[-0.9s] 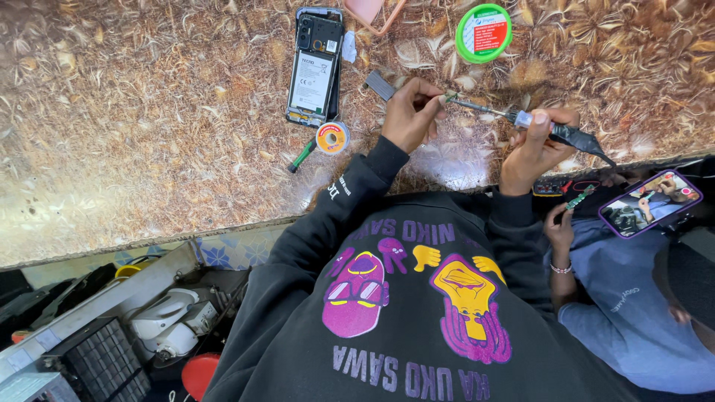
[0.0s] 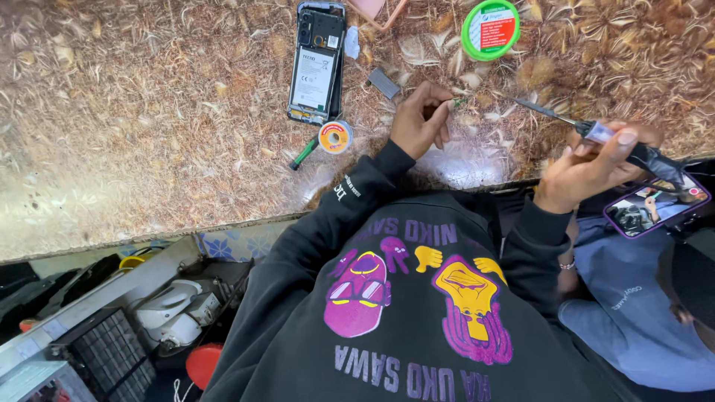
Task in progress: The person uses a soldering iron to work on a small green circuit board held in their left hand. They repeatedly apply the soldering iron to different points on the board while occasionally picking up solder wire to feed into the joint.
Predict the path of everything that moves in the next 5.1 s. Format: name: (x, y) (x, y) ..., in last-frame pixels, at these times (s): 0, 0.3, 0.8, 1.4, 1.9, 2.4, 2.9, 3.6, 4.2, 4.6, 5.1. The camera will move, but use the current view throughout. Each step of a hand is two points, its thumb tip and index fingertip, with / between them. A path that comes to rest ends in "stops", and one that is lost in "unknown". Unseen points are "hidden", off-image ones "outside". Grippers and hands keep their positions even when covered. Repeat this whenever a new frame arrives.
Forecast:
small green circuit board: (458, 103) (465, 102) (471, 113) (468, 114) (468, 114) (468, 115) (469, 114) (450, 105) (471, 135) (474, 142) (473, 143)
soldering iron with black taped handle: (603, 134) (584, 139) (588, 153) (575, 144) (573, 142) (565, 136) (565, 133) (629, 155) (636, 179) stops
left hand: (451, 103)/(450, 105) (452, 106)/(451, 104) (460, 118)/(457, 114) (462, 121)/(460, 117) (464, 122)/(462, 116) (462, 121)/(459, 119) (460, 121)/(459, 119) (439, 110)/(441, 101) (455, 141)/(456, 132) (455, 149)/(459, 138) (456, 153)/(458, 140)
right hand: (627, 135)/(620, 139) (612, 135)/(604, 144) (621, 151)/(604, 152) (602, 141)/(597, 145) (603, 138)/(596, 143) (595, 130)/(594, 136) (593, 126)/(594, 135) (657, 162)/(645, 165) (682, 185)/(643, 181) (687, 193)/(628, 201) (681, 190)/(640, 173)

